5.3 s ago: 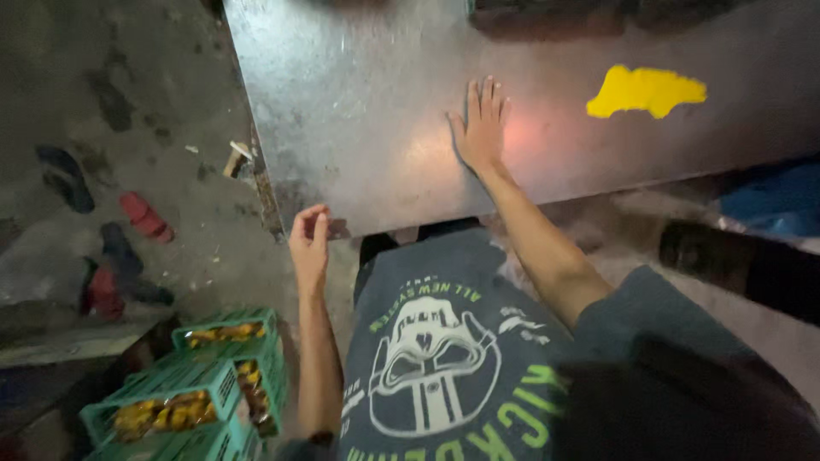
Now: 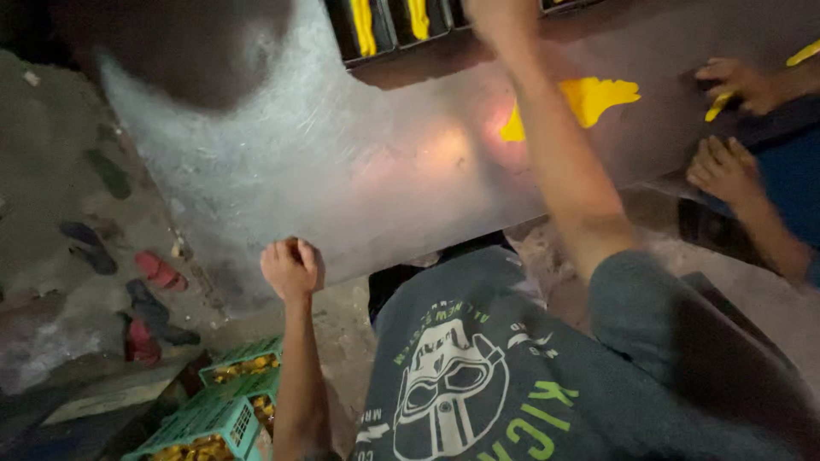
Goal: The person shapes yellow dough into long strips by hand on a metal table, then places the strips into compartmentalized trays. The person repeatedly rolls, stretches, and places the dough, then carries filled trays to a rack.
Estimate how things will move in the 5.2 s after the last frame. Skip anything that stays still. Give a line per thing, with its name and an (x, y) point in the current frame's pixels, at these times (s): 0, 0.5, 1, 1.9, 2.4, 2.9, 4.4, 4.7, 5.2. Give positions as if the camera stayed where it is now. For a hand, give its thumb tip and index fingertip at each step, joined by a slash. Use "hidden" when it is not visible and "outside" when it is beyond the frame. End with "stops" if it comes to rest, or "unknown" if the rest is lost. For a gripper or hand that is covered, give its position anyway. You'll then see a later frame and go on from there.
black nine-compartment tray with dough strips: (570, 5) (591, 37) (611, 66) outside outside outside outside outside outside
left hand: (303, 242)/(294, 242) (297, 252)/(288, 256) (299, 241)/(292, 243) (485, 300)/(483, 290) (556, 306)/(547, 295) (780, 342)/(775, 320) outside outside outside

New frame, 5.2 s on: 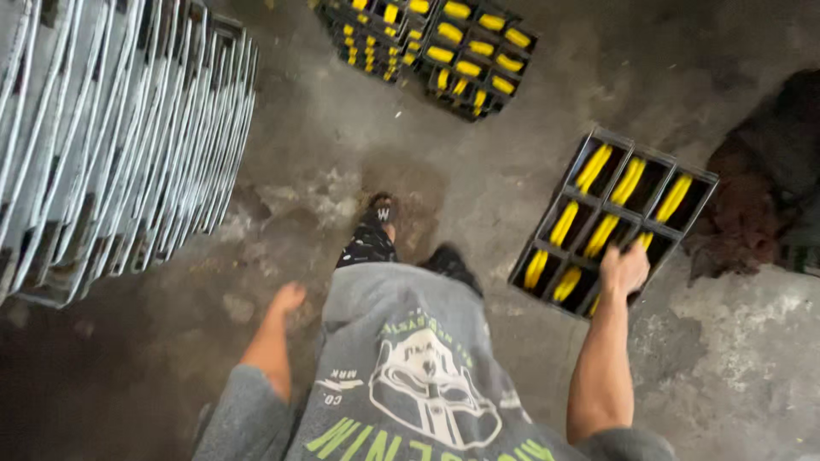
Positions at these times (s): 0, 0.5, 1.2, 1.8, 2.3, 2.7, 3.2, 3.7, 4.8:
black nine-compartment tray with dough strips: (609, 230) (550, 42) (490, 42) (491, 52) (481, 48) (481, 48) hidden hidden hidden
left hand: (319, 275)/(313, 271) (370, 177)/(363, 178) (423, 260)/(418, 266) (440, 273)/(433, 278) (435, 245)/(431, 250) (433, 310)/(433, 322) (426, 390)/(428, 394) (368, 460)/(382, 456) outside
right hand: (612, 238)/(624, 238) (550, 50)/(566, 37) (481, 56)/(494, 57) (488, 73)/(488, 70) (490, 102)/(490, 103) (466, 155)/(465, 159) (406, 213)/(406, 209) (244, 356)/(245, 342) outside

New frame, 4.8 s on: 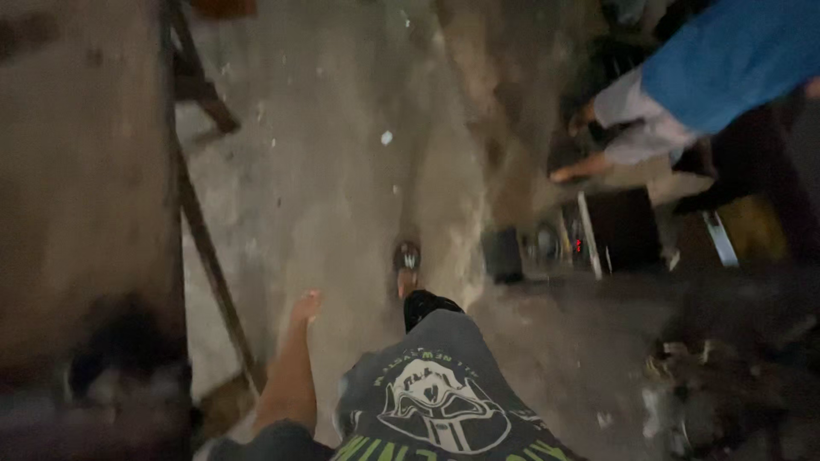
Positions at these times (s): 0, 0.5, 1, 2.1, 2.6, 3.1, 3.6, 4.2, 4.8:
left hand: (322, 279)/(324, 278) (333, 210)/(334, 221) outside/(370, 0) outside outside outside outside outside outside
right hand: (498, 393)/(498, 389) (495, 69)/(494, 66) (497, 149)/(497, 157) outside outside outside outside outside outside

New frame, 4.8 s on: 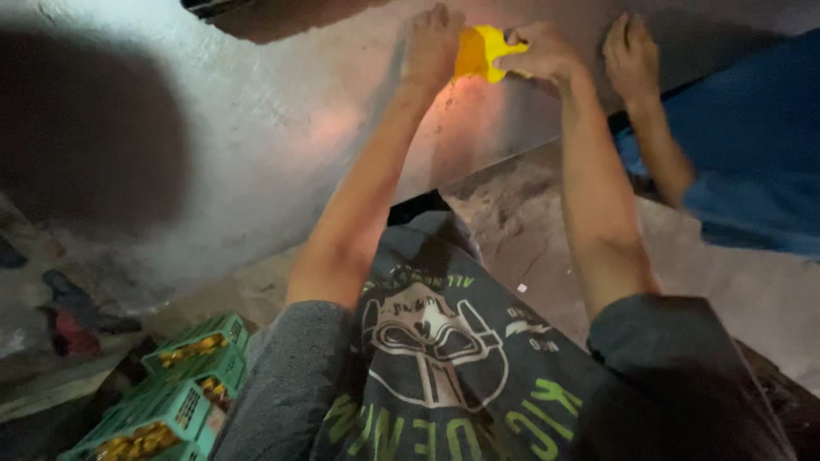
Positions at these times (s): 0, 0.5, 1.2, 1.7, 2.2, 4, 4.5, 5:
flat yellow dough sheet: (477, 53) (418, 67) (454, 58) (454, 58) (454, 58) hidden (439, 105) (431, 99)
triangular yellow dough piece: hidden (503, 77) (473, 164) (287, 167) (250, 144) (293, 165) stops
left hand: (465, 29)/outside (507, 29)/outside (453, 153)/(464, 132) (273, 157)/(278, 148) (251, 152)/(221, 121) unknown
right hand: (481, 61)/(492, 43) (477, 74)/(476, 73) (478, 150)/(475, 148) (295, 148)/(296, 140) (264, 145)/(265, 131) unknown

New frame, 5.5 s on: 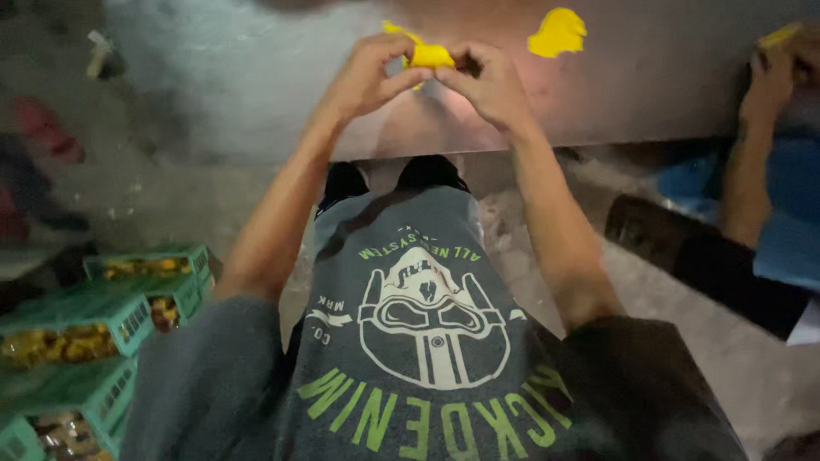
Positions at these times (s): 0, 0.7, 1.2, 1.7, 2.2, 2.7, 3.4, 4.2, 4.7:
small oblong yellow dough piece: (430, 56) (339, 65) (339, 65) (339, 65) (339, 65) hidden hidden hidden hidden
black nine-compartment tray with dough strips: hidden outside (561, 202) (520, 348) (497, 428) outside outside outside outside
left hand: (430, 75)/(419, 56) (331, 113)/(327, 74) (325, 107)/(321, 72) (327, 105)/(324, 71) (429, 213)/(441, 197) (535, 309)/(532, 293) (761, 405)/(757, 399) (819, 349)/(807, 340) outside
right hand: (439, 76)/(443, 58) (422, 26)/outside unknown

